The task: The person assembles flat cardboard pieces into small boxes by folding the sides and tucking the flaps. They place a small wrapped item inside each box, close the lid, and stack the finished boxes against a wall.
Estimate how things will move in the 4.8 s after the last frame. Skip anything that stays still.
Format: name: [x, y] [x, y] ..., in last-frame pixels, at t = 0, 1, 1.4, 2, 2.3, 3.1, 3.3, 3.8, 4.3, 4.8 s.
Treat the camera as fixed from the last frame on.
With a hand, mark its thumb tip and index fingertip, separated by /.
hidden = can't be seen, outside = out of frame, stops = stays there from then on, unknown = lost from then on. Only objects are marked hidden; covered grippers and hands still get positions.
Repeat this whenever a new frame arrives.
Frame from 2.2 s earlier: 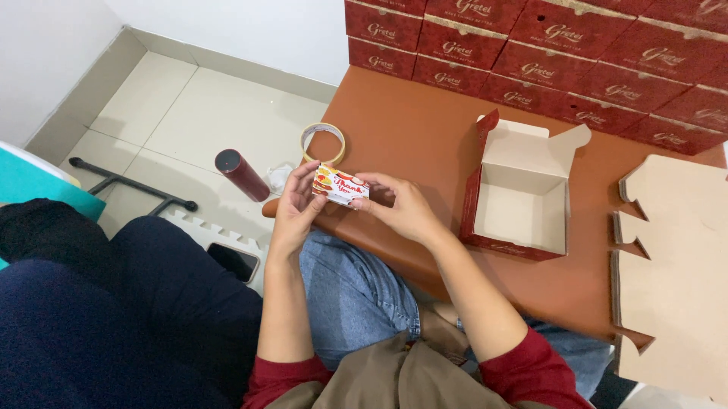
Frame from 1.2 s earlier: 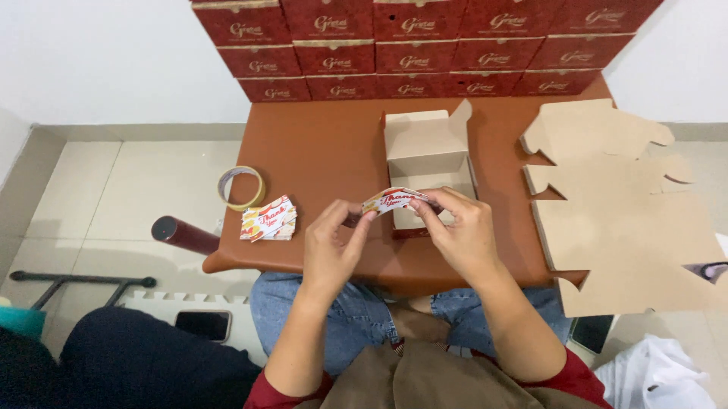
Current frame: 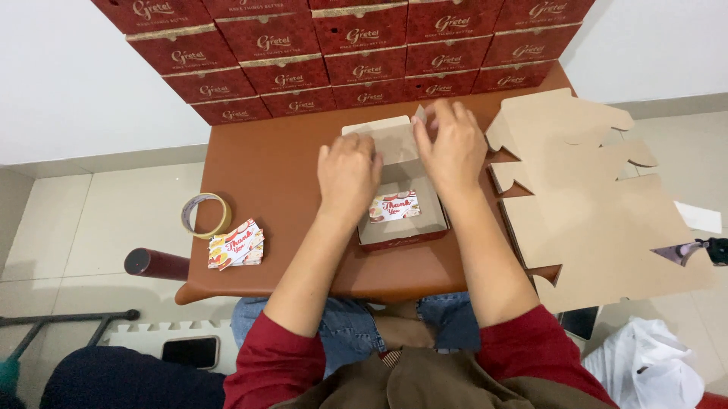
red cardboard box with patterned tan lid: [398, 187] [399, 209] [397, 209] [400, 207] [398, 207] [397, 205] [395, 202] [392, 205] [389, 207] [464, 187]
left hand: [377, 158]/[370, 155] [348, 208]/[339, 183] [347, 219]/[339, 190] [354, 225]/[344, 191] [353, 225]/[346, 192] [349, 225]/[352, 197] [346, 224]/[355, 203] [361, 236]/[359, 224] [351, 240]/[356, 232] [407, 214]/[419, 205]
right hand: [414, 124]/[426, 120] [446, 194]/[451, 170] [454, 199]/[449, 177] [452, 217]/[449, 175] [450, 208]/[448, 169] [453, 214]/[438, 186] [453, 217]/[435, 194] [434, 227]/[430, 216] [436, 237]/[431, 229] [510, 228]/[501, 214]

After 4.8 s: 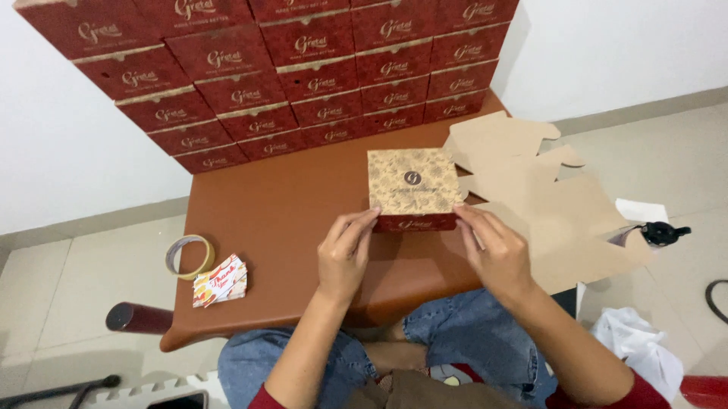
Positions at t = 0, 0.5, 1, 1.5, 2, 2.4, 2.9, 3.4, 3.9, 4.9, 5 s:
red cardboard box with patterned tan lid: [414, 190] outside outside outside outside hidden hidden hidden hidden hidden hidden
flat die-cut cardboard box blank: [537, 199] [537, 199] [537, 199] [537, 199] [537, 199] [537, 199] [537, 199] [537, 199] [539, 209] [556, 194] [552, 207]
left hand: [372, 222]/[380, 211] outside [454, 29]/outside [451, 159]/[460, 121] [398, 274]/[391, 247] [392, 273]/[390, 252] [389, 272]/[389, 253] [392, 274]/[390, 252] [392, 273]/[390, 251] [393, 272]/[387, 244] [377, 266]/[369, 238]
right hand: [462, 223]/[451, 211] outside outside [510, 132]/[507, 87] [475, 259]/[482, 225] [469, 264]/[482, 224] [475, 260]/[484, 223] [485, 257]/[488, 224] [487, 263]/[489, 225] [568, 232]/[564, 213] [540, 242]/[535, 216]

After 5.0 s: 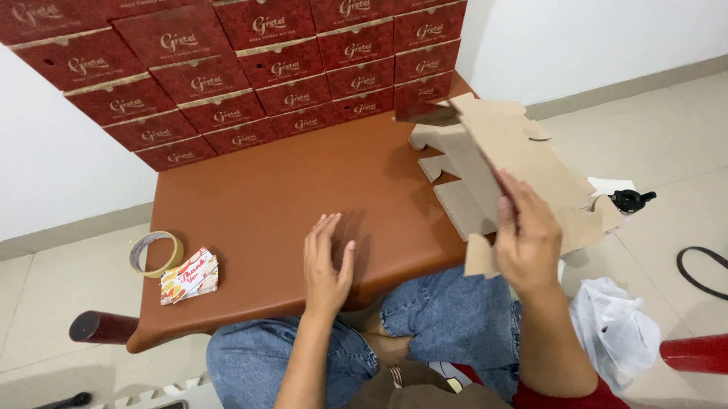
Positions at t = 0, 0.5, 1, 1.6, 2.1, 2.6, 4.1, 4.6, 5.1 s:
flat die-cut cardboard box blank: [518, 170] [327, 228] [328, 220] [330, 212] [333, 213] [338, 236] [331, 226] [323, 242] [324, 225]
left hand: [350, 242]/[339, 214] [309, 324]/[304, 285] [311, 300]/[310, 297] [299, 275]/[285, 257] [304, 276]/[291, 253] [278, 331]/[301, 284] [291, 272]/[275, 279] [331, 254]/[290, 221] [327, 249]/[295, 222]
right hand: [505, 197]/[499, 174] [330, 294]/[324, 246] [420, 269]/[407, 263] [361, 277]/[363, 242] [317, 303]/[317, 255] [421, 291]/[387, 251] [372, 228]/[370, 199] [354, 277]/[369, 225] [352, 252]/[366, 209]

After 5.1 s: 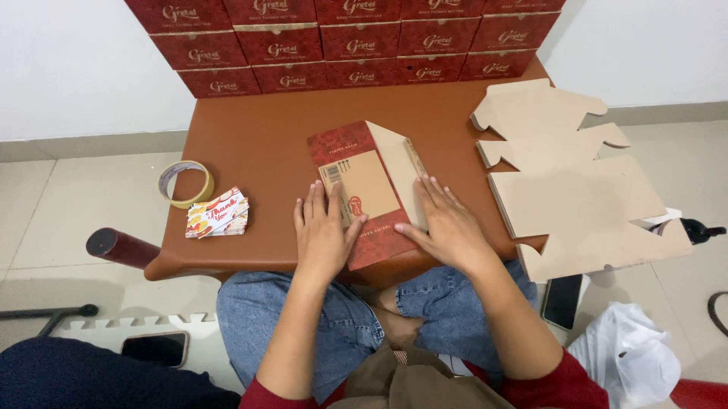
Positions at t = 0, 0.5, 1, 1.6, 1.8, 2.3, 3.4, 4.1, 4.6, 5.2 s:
flat die-cut cardboard box blank: [366, 193] [369, 193] [384, 195] [408, 209] [414, 211] [437, 208] [370, 214] [374, 200] [382, 137] [385, 162]
left hand: [366, 219]/[338, 184] [367, 218]/[341, 186] [375, 221]/[363, 190] [432, 238]/[431, 212] [444, 232]/[446, 214] [464, 251]/[457, 196] [341, 227]/[328, 200] [328, 223]/[323, 197] [340, 194]/[323, 147] [347, 257]/[351, 253]
right hand: [395, 228]/[415, 186] [396, 181]/[404, 155] [447, 206]/[439, 196] [467, 219]/[468, 203] [471, 219]/[471, 203] [502, 204]/[500, 187] [391, 238]/[405, 196] [438, 217]/[435, 210] [440, 114]/[436, 88] [465, 238]/[452, 233]

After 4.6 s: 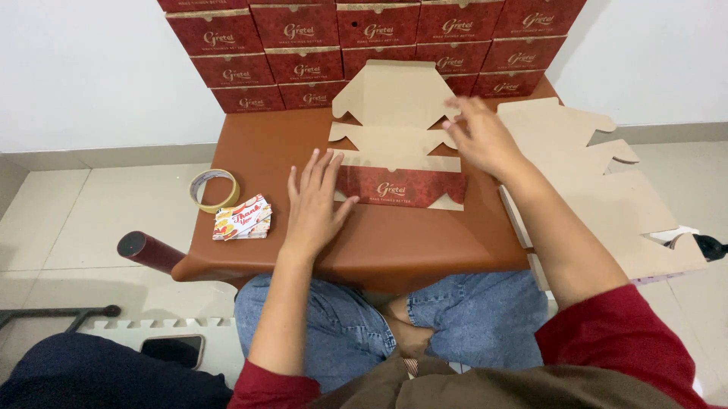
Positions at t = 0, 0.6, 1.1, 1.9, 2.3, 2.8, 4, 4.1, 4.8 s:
flat die-cut cardboard box blank: [397, 148] [399, 171] [399, 171] [391, 170] [390, 166] [387, 164] stops
left hand: [356, 201]/[342, 156] [362, 261]/[365, 256] [406, 229]/[400, 202] [435, 232]/[422, 179] [433, 232]/[417, 201] [433, 231]/[418, 201] [363, 248]/[345, 230] [330, 254]/[313, 246] [369, 244]/[370, 243]
right hand: [452, 128]/[448, 104] [476, 245]/[463, 240] [455, 258]/[439, 240] [443, 235]/[438, 212] [435, 194]/[423, 184] [425, 175]/[432, 158] [434, 235]/[427, 212] stops

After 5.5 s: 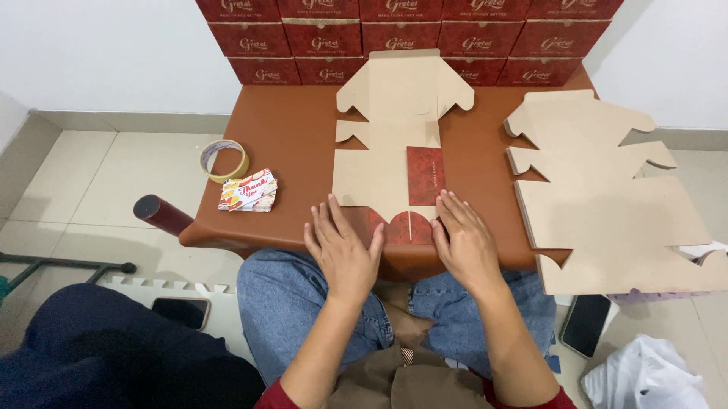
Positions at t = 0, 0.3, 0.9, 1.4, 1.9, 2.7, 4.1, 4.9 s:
flat die-cut cardboard box blank: [396, 148] [398, 147] [404, 148] [407, 147] [408, 147] [403, 175] [412, 178] [398, 173]
left hand: [383, 226]/[331, 197] [383, 228]/[338, 189] [378, 191]/[385, 160] [395, 177]/[371, 149] [397, 176]/[375, 128] [379, 160]/[374, 154] [395, 127]/[388, 110] [361, 160]/[358, 145]
right hand: [432, 224]/[436, 201] [433, 224]/[435, 201] [426, 222]/[401, 208] [425, 223]/[400, 209] [425, 221]/[399, 206] [454, 187]/[443, 173] [426, 102]/[428, 89] [496, 220]/[505, 202]

